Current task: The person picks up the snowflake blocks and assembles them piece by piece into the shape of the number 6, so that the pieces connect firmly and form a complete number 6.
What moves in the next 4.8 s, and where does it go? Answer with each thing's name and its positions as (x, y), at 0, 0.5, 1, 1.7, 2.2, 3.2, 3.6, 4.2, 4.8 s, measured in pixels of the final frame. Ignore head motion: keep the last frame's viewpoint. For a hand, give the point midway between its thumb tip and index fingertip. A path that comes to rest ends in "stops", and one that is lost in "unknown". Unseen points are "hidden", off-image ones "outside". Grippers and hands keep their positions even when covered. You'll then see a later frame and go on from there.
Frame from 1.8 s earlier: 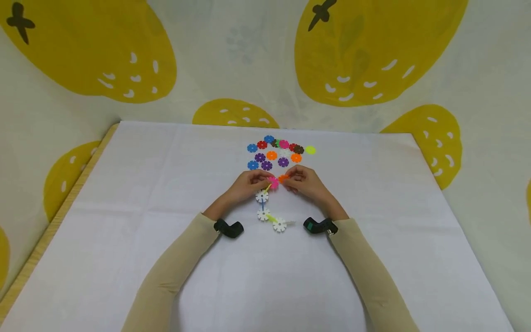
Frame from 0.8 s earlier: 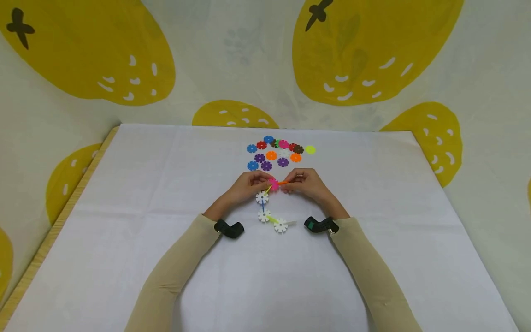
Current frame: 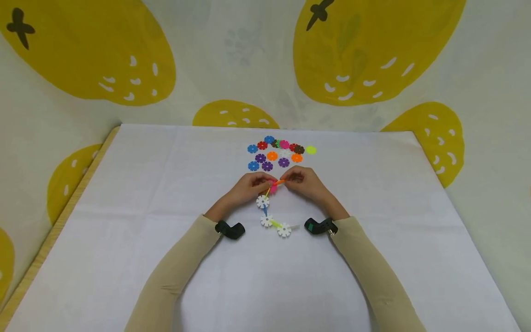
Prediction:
multicolored snowflake block chain: (263, 201) (263, 201) (262, 202) (262, 196) (261, 197) (258, 203) (257, 206) (257, 208) (257, 211)
orange snowflake block: (280, 183) (278, 182) (279, 183) (274, 175) (275, 177) (270, 181) (268, 185) stops
purple snowflake block: (284, 162) (284, 162) (283, 162) (284, 170) (284, 174) (277, 178) (274, 180) stops
right hand: (288, 181) (291, 167) (290, 161) (294, 165) (292, 169) (286, 174) (283, 175) (296, 167) (304, 157)

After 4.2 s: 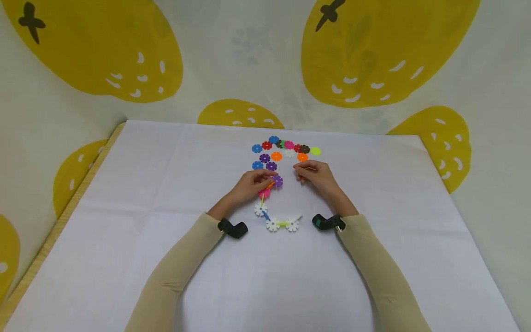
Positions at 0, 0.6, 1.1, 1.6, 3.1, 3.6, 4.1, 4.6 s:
orange snowflake block: (303, 157) (303, 157) (303, 157) (302, 160) (284, 183) stops
right hand: (300, 168) (309, 158) (310, 157) (309, 159) (294, 182) (292, 184) (291, 184) (291, 178)

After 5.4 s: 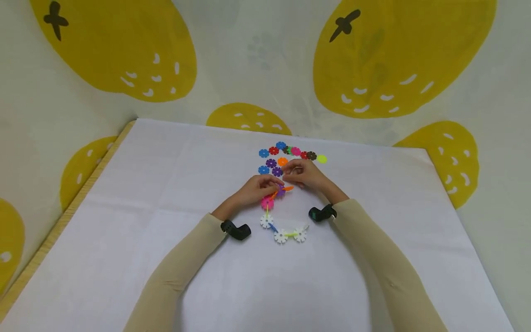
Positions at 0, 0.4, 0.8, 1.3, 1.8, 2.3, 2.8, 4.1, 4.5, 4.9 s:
orange snowflake block: (274, 196) (274, 195) (274, 195) (274, 195) (275, 195) (274, 194) (274, 195) (266, 208) stops
purple snowflake block: (280, 191) (280, 191) (280, 191) (280, 191) (280, 190) (280, 189) (279, 191) (268, 201) stops
orange snowflake block: (289, 189) (288, 189) (288, 188) (288, 187) (288, 187) (288, 186) (287, 188) (274, 193) stops
purple snowflake block: (277, 172) (277, 172) (279, 171) (285, 174) (295, 177) (298, 183) (295, 186) (282, 189) stops
right hand: (288, 174) (284, 170) (286, 172) (291, 173) (300, 174) (304, 179) (300, 181) (288, 184) (292, 173) (290, 165)

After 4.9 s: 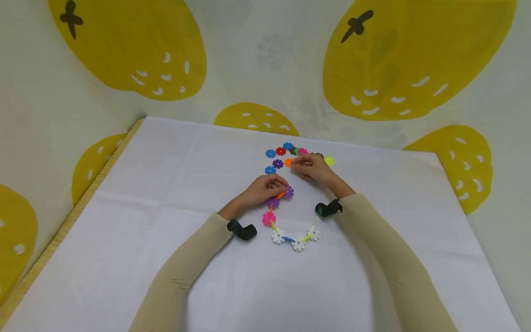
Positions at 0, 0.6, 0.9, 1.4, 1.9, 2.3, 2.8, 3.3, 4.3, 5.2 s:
orange snowflake block: (289, 163) (289, 163) (290, 166) (295, 173) (299, 186) (298, 191) (296, 191) stops
right hand: (297, 166) (295, 162) (296, 165) (302, 171) (307, 185) (307, 192) (303, 194) (301, 194) (307, 172) (311, 157)

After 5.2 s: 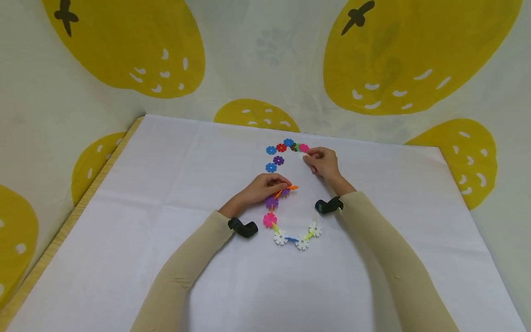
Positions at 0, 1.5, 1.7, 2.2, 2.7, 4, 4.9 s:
orange snowflake block: (271, 211) (275, 211) (274, 210) (275, 210) (274, 211) (270, 222) (270, 222)
purple snowflake block: (272, 203) (274, 201) (274, 201) (273, 202) (273, 201) (268, 213) (267, 213)
orange snowflake block: (278, 195) (279, 193) (279, 193) (279, 192) (278, 193) (271, 206) (271, 205)
purple snowflake block: (285, 192) (285, 189) (285, 189) (284, 190) (283, 190) (275, 200) (275, 200)
orange snowflake block: (293, 188) (292, 185) (292, 185) (292, 184) (291, 186) (283, 193) (283, 192)
white snowflake block: (303, 157) (306, 169) (307, 174) (302, 183) (299, 185) (291, 190) (290, 190)
right hand: (311, 154) (312, 165) (313, 170) (307, 178) (304, 180) (311, 177) (338, 158)

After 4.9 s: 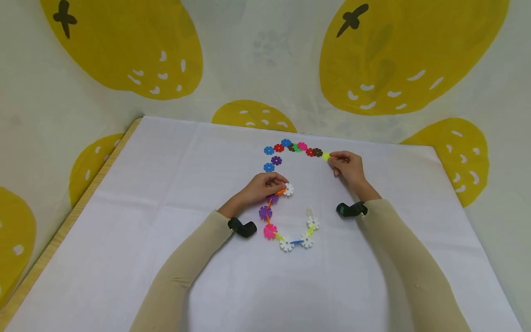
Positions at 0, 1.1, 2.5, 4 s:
yellow snowflake block: (326, 157) (326, 158) (317, 175) (297, 190)
right hand: (335, 157) (333, 158) (325, 174) (304, 192)

